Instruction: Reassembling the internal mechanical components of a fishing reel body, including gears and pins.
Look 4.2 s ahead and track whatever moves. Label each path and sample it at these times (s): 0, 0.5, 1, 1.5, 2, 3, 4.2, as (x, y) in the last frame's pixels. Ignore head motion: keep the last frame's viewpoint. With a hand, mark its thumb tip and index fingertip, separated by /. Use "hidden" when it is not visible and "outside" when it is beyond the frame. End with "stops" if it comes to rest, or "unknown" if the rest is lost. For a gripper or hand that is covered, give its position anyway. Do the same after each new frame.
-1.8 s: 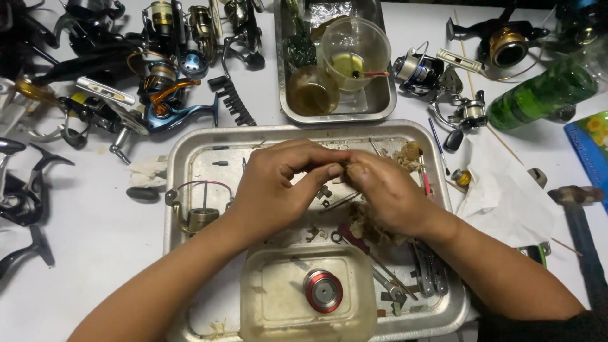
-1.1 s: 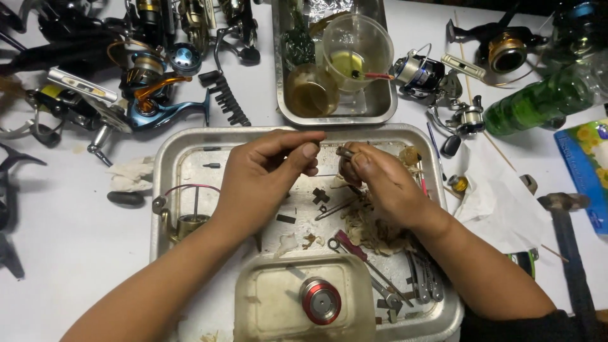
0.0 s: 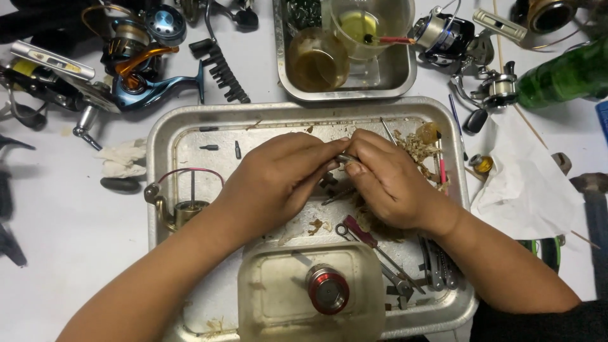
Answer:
small metal cylindrical sleeve: (347, 159) (346, 171) (345, 170) (336, 170) (341, 167) (340, 169) (347, 153)
small dark sandpaper strip: hidden hidden (338, 165) (331, 156) (336, 158) (337, 158) (319, 124)
left hand: (329, 166)/(345, 142) (334, 175)/(333, 176) (334, 175)/(323, 180) (328, 171)/(311, 182) (330, 169)/(325, 179) (330, 167)/(326, 180) (306, 129)/(318, 147)
right hand: (351, 164)/(359, 176) (348, 179)/(359, 183) (350, 177)/(354, 188) (333, 177)/(356, 176) (341, 178)/(344, 175) (341, 172)/(353, 170) (359, 160)/(356, 171)

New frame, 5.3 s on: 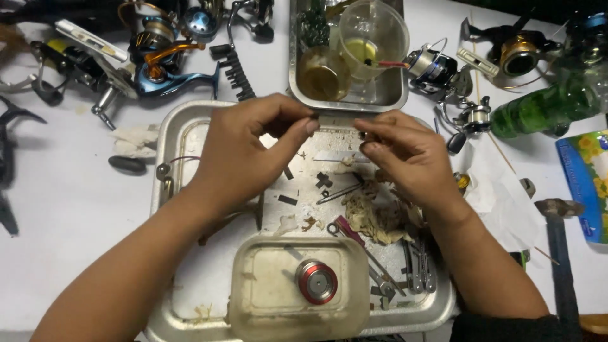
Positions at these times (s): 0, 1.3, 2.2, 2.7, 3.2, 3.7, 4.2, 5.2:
small metal cylindrical sleeve: (366, 136) (363, 160) (359, 168) (380, 152) (364, 146) (354, 150) (346, 154) (339, 160)
small dark sandpaper strip: (314, 116) hidden hidden (315, 132) (316, 126) hidden hidden hidden
left hand: (315, 126)/(311, 127) (328, 160)/(335, 156) (329, 161)/(338, 154) (315, 135)/(318, 130) (313, 129)/(316, 125) (315, 132)/(317, 127) (320, 146)/(324, 141) (327, 159)/(335, 152)
right hand: (365, 147)/(359, 121) (371, 167)/(352, 144) (361, 176)/(353, 162) (385, 160)/(376, 143) (368, 151)/(358, 140) (363, 152)/(347, 138) (359, 156)/(344, 133) (346, 166)/(337, 142)

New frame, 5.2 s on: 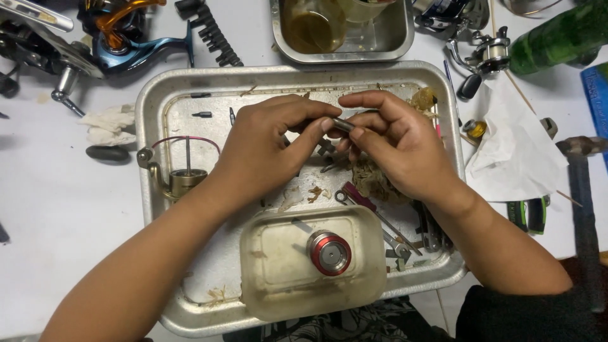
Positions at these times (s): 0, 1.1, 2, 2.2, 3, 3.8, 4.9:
small metal cylindrical sleeve: (343, 124) (345, 129) hidden hidden (280, 116) hidden (276, 111)
small dark sandpaper strip: hidden hidden hidden hidden (258, 68) (293, 110) hidden
left hand: (330, 124)/(338, 116) (334, 131)/(340, 119) (330, 140)/(341, 131) (331, 148)/(343, 130) (245, 58)/(247, 50) (290, 94)/(283, 90) (240, 134)/(258, 124)
right hand: (351, 130)/(339, 103) (348, 136)/(338, 124) (347, 140)/(335, 140) (350, 138)/(340, 131) (296, 118)/(304, 111) (456, 143)/(467, 136) (454, 159)/(456, 138)

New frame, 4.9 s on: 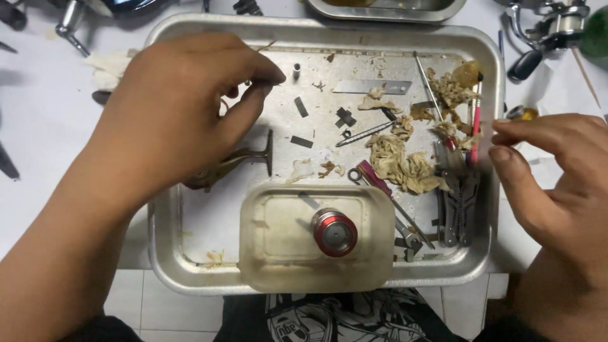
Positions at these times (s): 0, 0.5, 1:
left hand: (251, 90)/(273, 81) (292, 129)/(290, 134) (311, 126)/(270, 123)
right hand: (495, 147)/(502, 123) (543, 150)/(549, 141) (534, 153)/(544, 140)

